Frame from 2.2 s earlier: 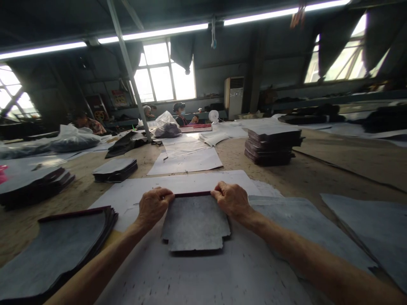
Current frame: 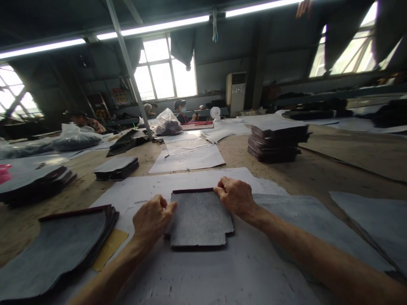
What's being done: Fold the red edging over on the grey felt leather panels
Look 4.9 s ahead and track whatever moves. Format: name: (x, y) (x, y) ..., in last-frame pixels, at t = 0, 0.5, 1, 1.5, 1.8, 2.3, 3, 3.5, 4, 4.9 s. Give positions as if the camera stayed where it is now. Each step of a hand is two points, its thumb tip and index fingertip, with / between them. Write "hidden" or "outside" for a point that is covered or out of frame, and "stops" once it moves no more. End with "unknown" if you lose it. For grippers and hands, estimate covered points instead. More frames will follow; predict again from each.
grey felt panel with red edging: (312, 233) (312, 233) (312, 233) (312, 233) (321, 235) (316, 227) (332, 235) (305, 215) (334, 204) (362, 250)
left hand: (174, 201)/(169, 207) (201, 229)/(197, 213) (195, 229)/(193, 214) (204, 220)/(196, 207) (263, 250)/(258, 242) (287, 233)/(287, 231) (295, 245)/(290, 246) unknown
right hand: (217, 188)/(219, 188) (214, 187)/(217, 184) (294, 253)/(283, 235) (367, 297)/(319, 266) (335, 283)/(312, 268) (329, 247)/(327, 260) (331, 248)/(328, 255) (318, 213)/(325, 223) (359, 185)/(358, 178) (331, 259)/(317, 246)

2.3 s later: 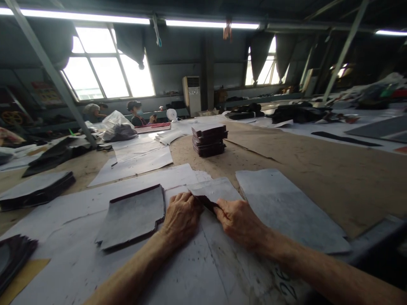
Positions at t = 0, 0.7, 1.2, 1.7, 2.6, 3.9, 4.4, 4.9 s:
grey felt panel with red edging: hidden hidden (226, 214) (226, 214) hidden hidden hidden outside
grey felt panel with red edging: (213, 197) (218, 199) (210, 191) (231, 179) (216, 202) (217, 200) (218, 213) (224, 208)
left hand: (199, 206)/(201, 205) (199, 212)/(199, 215) unknown
right hand: (218, 207)/(218, 215) (218, 207)/(219, 212) (219, 187)/(222, 192) (240, 164)/(242, 159) (208, 213)/(206, 208) (222, 181)/(224, 179) (221, 195)/(214, 192) outside

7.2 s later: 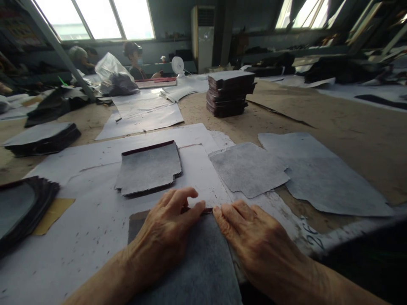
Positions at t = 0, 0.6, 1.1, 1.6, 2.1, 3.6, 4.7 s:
grey felt panel with red edging: (191, 263) (180, 266) (178, 265) (157, 268) (156, 266) (153, 261) (159, 265)
left hand: (187, 214)/(208, 204) (168, 220)/(185, 210) (172, 223)/(185, 212) (147, 214)/(162, 200) (137, 221)/(155, 217) (124, 221)/(140, 223) (116, 264)/(140, 240)
right hand: (233, 227)/(213, 220) (221, 233)/(203, 222) (226, 196)/(210, 195) (193, 223)/(182, 223) (189, 224)/(173, 215) (162, 223)/(143, 217) (167, 221)/(132, 218)

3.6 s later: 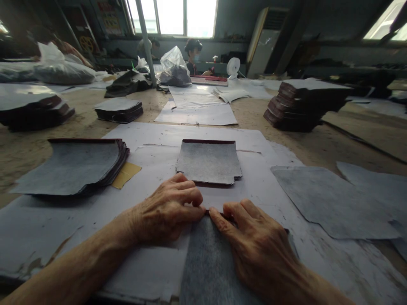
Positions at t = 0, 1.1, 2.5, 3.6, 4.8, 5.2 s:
grey felt panel with red edging: (223, 263) (229, 277) outside (219, 166) (218, 162) (214, 162)
grey felt panel with red edging: (334, 202) (334, 202) (334, 202) (334, 202) (334, 202) (321, 199)
left hand: (192, 208)/(205, 216) (185, 248)/(208, 234) (194, 242)/(191, 234) (189, 135)/(184, 142) (211, 166)/(211, 160) (207, 164)/(207, 157)
right hand: (230, 226)/(208, 211) (229, 225)/(196, 208) (237, 229)/(236, 217) (245, 139)/(247, 146) unknown

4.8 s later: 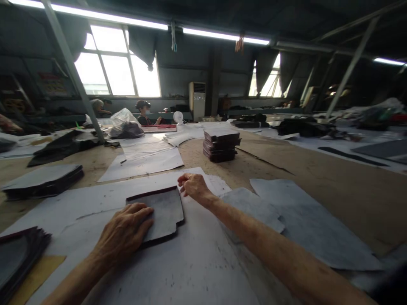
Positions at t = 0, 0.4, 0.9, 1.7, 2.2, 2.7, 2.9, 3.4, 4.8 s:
grey felt panel with red edging: (248, 210) (241, 215) (230, 235) outside outside outside outside outside outside
left hand: (153, 219)/(155, 211) (149, 218)/(151, 208) (145, 261)/(148, 237) (170, 275)/(182, 257) (165, 283)/(187, 275) (167, 284)/(186, 275) (167, 286)/(188, 277) (177, 279)/(194, 258) (192, 299)/(225, 268)

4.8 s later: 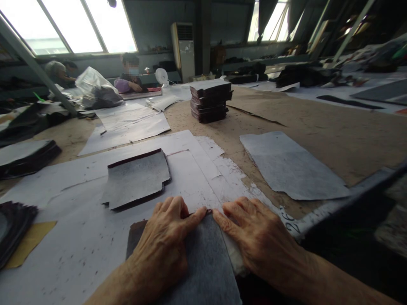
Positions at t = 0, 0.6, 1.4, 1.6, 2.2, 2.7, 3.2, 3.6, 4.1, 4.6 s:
grey felt panel with red edging: (188, 263) (186, 262) (175, 271) (176, 270) (157, 270) (152, 266) (150, 262) (151, 259) (151, 258) (153, 261)
left hand: (180, 236)/(209, 211) (182, 235)/(211, 211) (142, 230)/(155, 210) (143, 229)/(155, 213) (135, 231)/(155, 217) (134, 235)/(154, 222) (119, 242)/(133, 226) (118, 253)/(134, 239) (120, 263)/(137, 234) (117, 254)/(136, 236)
right hand: (236, 225)/(213, 214) (236, 209)/(220, 208) unknown

